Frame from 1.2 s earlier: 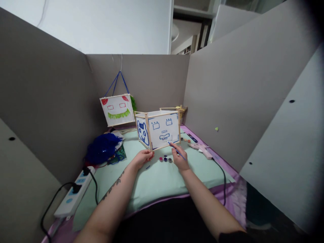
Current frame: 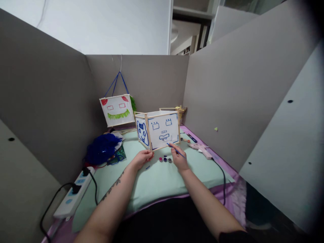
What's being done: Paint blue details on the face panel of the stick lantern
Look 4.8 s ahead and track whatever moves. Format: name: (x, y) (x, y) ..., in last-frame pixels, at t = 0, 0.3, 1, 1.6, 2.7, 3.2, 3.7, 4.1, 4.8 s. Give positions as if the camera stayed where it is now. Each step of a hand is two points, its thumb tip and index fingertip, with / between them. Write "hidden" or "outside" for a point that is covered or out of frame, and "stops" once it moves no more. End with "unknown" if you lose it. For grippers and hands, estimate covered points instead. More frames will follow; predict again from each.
right hand: (172, 148)/(170, 144) (172, 148)/(169, 144) (175, 148)/(172, 144) (173, 151)/(171, 157) (168, 153)/(166, 156) (176, 151)/(172, 154) (174, 149)/(171, 146) stops

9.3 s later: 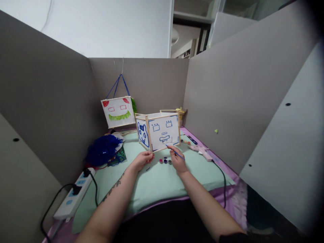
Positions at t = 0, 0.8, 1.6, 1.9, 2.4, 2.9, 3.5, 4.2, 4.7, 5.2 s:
thin blue paintbrush: (174, 152) (176, 152) (177, 152) (176, 152) (177, 152) (181, 153) (173, 156) (173, 155) (179, 154) (178, 153)
right hand: (172, 151)/(168, 147) (173, 150)/(169, 147) (173, 150)/(169, 147) (173, 150)/(169, 147) (173, 150)/(169, 147) (177, 151)/(173, 148) (170, 154)/(167, 159) (170, 154)/(168, 159) (175, 151)/(172, 147) (175, 152)/(172, 146)

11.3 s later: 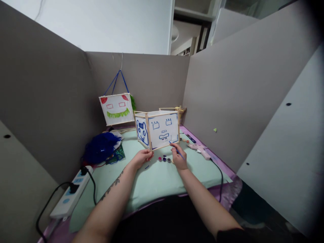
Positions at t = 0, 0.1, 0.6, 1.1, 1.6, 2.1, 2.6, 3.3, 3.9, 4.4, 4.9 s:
thin blue paintbrush: (177, 151) (177, 150) (177, 151) (179, 151) (179, 153) (173, 154) (172, 154) (184, 154) (181, 153) (173, 152) (172, 151)
right hand: (174, 148)/(171, 144) (174, 148)/(171, 144) (174, 148)/(171, 144) (176, 149)/(173, 145) (175, 151)/(172, 156) (170, 152)/(168, 157) (169, 153)/(167, 157) (180, 151)/(175, 153) (177, 151)/(174, 148) (171, 153)/(168, 147) (170, 153)/(167, 146)

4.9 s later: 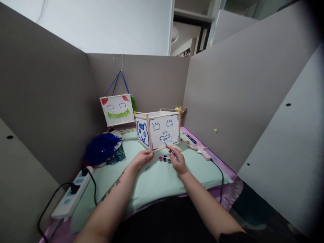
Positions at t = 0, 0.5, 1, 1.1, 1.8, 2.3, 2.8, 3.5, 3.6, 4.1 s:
thin blue paintbrush: (172, 152) (172, 152) (172, 152) (172, 152) (174, 152) (175, 152) (180, 152) (178, 149) stops
right hand: (171, 153)/(167, 147) (170, 153)/(166, 147) (171, 153)/(167, 148) (171, 153)/(167, 148) (172, 152)/(168, 147) (173, 152)/(169, 147) (177, 151)/(173, 147) (178, 146)/(173, 145) stops

